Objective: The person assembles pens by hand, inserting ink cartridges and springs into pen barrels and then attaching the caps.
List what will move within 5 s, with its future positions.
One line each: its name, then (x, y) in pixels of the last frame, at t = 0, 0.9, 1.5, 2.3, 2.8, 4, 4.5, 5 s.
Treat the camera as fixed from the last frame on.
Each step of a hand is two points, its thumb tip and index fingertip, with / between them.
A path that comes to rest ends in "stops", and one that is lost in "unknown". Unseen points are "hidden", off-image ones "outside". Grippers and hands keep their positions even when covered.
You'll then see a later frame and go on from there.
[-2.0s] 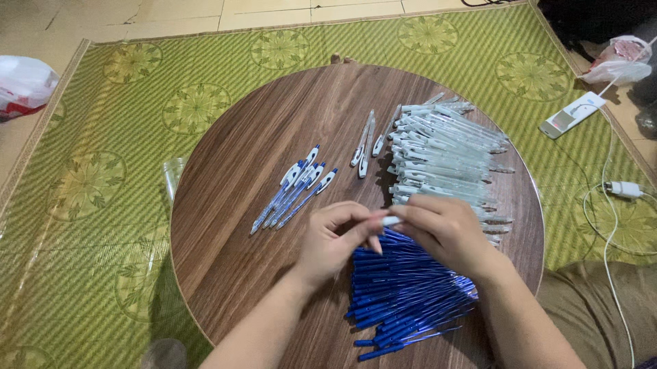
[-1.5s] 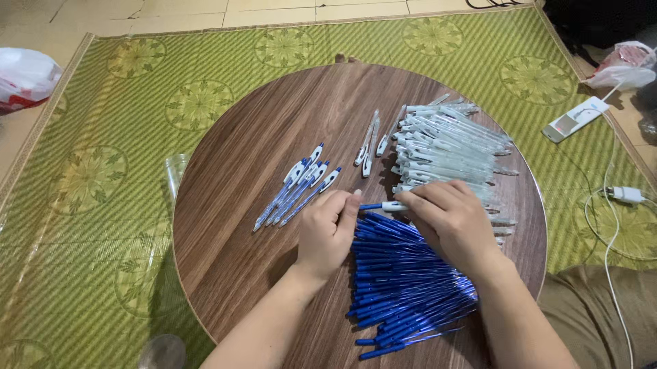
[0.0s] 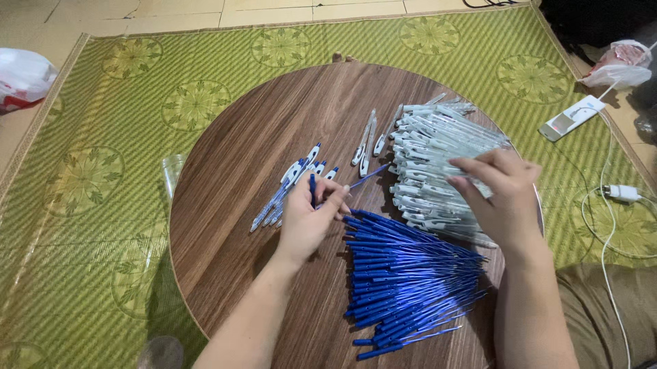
clear pen barrel with white clip: (307, 196) (307, 196) (307, 196) (307, 196) (307, 196) (307, 196) (317, 195) (414, 214)
blue ink refill: (361, 179) (338, 166) (348, 171) (402, 204) (405, 204) (394, 229) hidden hidden
short blue pen plunger: (312, 191) (292, 186) (301, 189) (350, 207) hidden hidden hidden hidden
left hand: (345, 189)/(320, 199) (324, 173)/(304, 188) (332, 180)/(311, 194) (341, 192)/(349, 222) (365, 200)/(358, 233) (403, 239)/(389, 221) (325, 201)/(308, 187) (388, 228)/(380, 217)
right hand: (448, 180)/(451, 164) (413, 192)/(410, 199) (424, 203)/(424, 194) (412, 205)/(404, 196) (416, 199)/(414, 197) (405, 253)/(402, 238) (395, 230)/(391, 216) (411, 213)/(394, 208)

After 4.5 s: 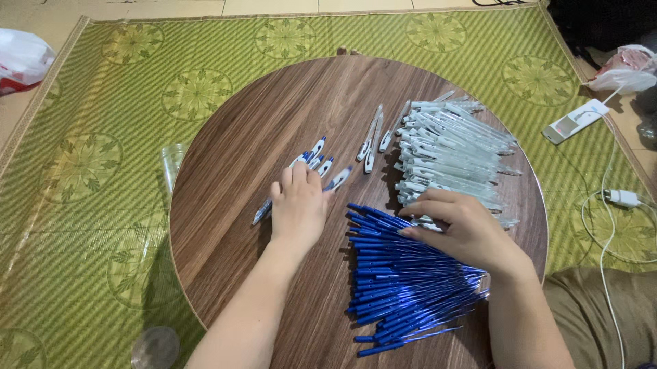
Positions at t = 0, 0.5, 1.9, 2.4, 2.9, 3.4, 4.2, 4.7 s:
clear pen barrel with white clip: (323, 192) (429, 214) (430, 218) (464, 198) (476, 183) hidden hidden hidden
clear pen barrel with white clip: (305, 189) (305, 189) (305, 189) (305, 189) (305, 189) (305, 189) (376, 190) (420, 215)
blue ink refill: hidden hidden hidden (411, 208) (413, 217) (402, 234) hidden hidden
left hand: (330, 197)/(313, 183) (398, 227)/(390, 216) (393, 223)/(394, 200) (382, 210)/(399, 203) (381, 223)/(390, 220) (395, 262)/(389, 243) (368, 198)/(351, 197) (382, 210)/(388, 207)
right hand: (403, 229)/(399, 215) (424, 214)/(406, 208) (392, 220)/(401, 207) (419, 207)/(431, 195) (451, 184)/(437, 171) (439, 184)/(432, 168) (400, 210)/(402, 178) (406, 217)/(389, 197)

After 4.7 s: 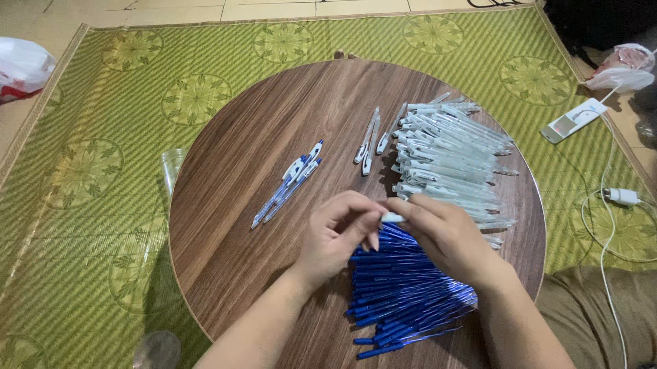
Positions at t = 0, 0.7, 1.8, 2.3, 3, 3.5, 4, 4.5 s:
clear pen barrel with white clip: (414, 218) (414, 213) (469, 197) (494, 184) hidden hidden hidden hidden
clear pen barrel with white clip: (293, 191) (293, 191) (293, 191) (293, 191) (293, 191) (314, 182) (336, 173) (434, 218)
blue ink refill: hidden hidden (406, 205) (372, 172) (408, 232) hidden hidden hidden
left hand: (377, 213)/(383, 210) (361, 194)/(354, 221) (377, 209)/(391, 209) (351, 189)/(364, 182) (391, 236)/(389, 228) (317, 184)/(309, 176) (336, 181)/(330, 179) (388, 224)/(387, 200)
right hand: (402, 220)/(384, 200) (398, 211)/(386, 198) (423, 200)/(439, 197) (463, 174)/(461, 149) (443, 174)/(438, 162) (445, 176)/(439, 163) (431, 178)/(426, 164) (412, 216)/(406, 201)

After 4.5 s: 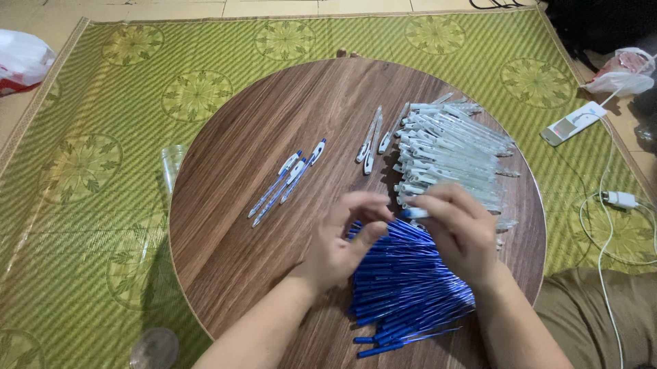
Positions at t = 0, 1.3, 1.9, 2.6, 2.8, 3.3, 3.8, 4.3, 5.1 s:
clear pen barrel with white clip: (436, 216) (435, 204) (440, 210) (498, 181) (495, 167) (469, 172) hidden hidden hidden
clear pen barrel with white clip: (280, 191) (280, 191) (280, 191) (280, 191) (280, 191) (280, 191) (280, 191) (281, 207) (402, 208)
blue ink refill: hidden (387, 201) (397, 212) (388, 175) (365, 159) (412, 222) hidden hidden hidden
left hand: (390, 222)/(389, 198) (353, 188)/(357, 213) (390, 211)/(398, 204) (358, 189)/(365, 189) (343, 188)/(353, 176) (390, 224)/(392, 219) (370, 209)/(366, 196) (315, 193)/(295, 179) (362, 208)/(387, 198)
right hand: (413, 215)/(408, 199) (414, 199)/(406, 191) (402, 212)/(409, 201) (473, 169)/(475, 159) (483, 162)/(482, 143) (439, 171)/(435, 157) (445, 170)/(440, 152) (440, 173)/(438, 155) (407, 210)/(396, 195)

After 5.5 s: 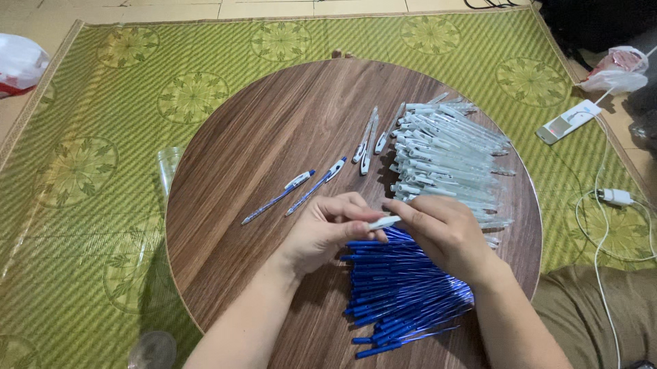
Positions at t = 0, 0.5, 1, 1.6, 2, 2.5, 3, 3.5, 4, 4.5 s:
clear pen barrel with white clip: (407, 217) (404, 210) (423, 203) (439, 206) (489, 187) (479, 166) (466, 156) hidden hidden hidden
clear pen barrel with white clip: (316, 186) (316, 186) (316, 186) (316, 186) (316, 186) (316, 186) (316, 186) (315, 186) (372, 189) (412, 218)
blue ink refill: hidden hidden (379, 201) (391, 210) (393, 193) (351, 163) (402, 239) hidden hidden hidden
left hand: (372, 227)/(381, 209) (368, 199)/(364, 207) (361, 195)/(364, 184) (379, 211)/(394, 204) (367, 204)/(375, 198) (336, 198)/(341, 178) (392, 244)/(393, 236) (342, 192)/(335, 184) (364, 197)/(350, 195) (378, 219)/(386, 215)
right hand: (400, 217)/(388, 201) (404, 205)/(389, 193) (414, 200)/(411, 193) (405, 210)/(412, 192) (448, 187)/(466, 179) (466, 164)/(473, 150) (450, 153)/(436, 143) (458, 159)/(448, 144) (397, 200)/(402, 178) (400, 212)/(381, 195)

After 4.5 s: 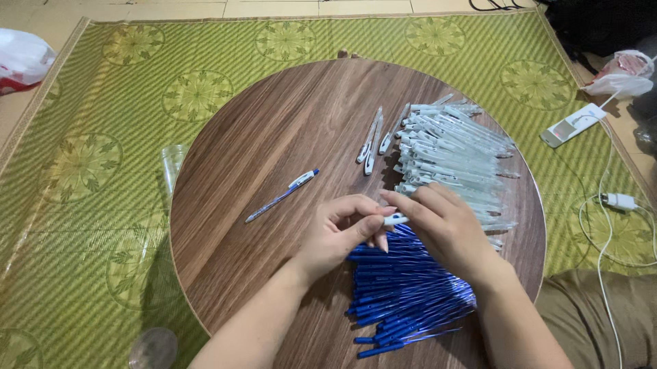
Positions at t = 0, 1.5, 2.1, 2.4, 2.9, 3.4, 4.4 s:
clear pen barrel with white clip: (418, 218) (422, 213) (459, 202) (474, 192) (482, 161) (470, 143) hidden
clear pen barrel with white clip: (283, 196) (283, 196) (283, 196) (283, 196) (283, 196) (283, 196) (386, 204)
blue ink refill: hidden hidden (402, 208) (389, 195) (355, 156) (412, 243) hidden
left hand: (382, 219)/(390, 216) (391, 216)/(394, 198) (384, 209)/(398, 199) (373, 196)/(374, 190) (339, 182)/(353, 172) (400, 258)/(401, 250) (370, 207)/(358, 186)
right hand: (405, 213)/(386, 195) (401, 210)/(400, 203) (415, 203)/(425, 192) (429, 194)/(438, 185) (468, 162)/(479, 134) (452, 147)/(443, 136) (378, 211)/(366, 184)

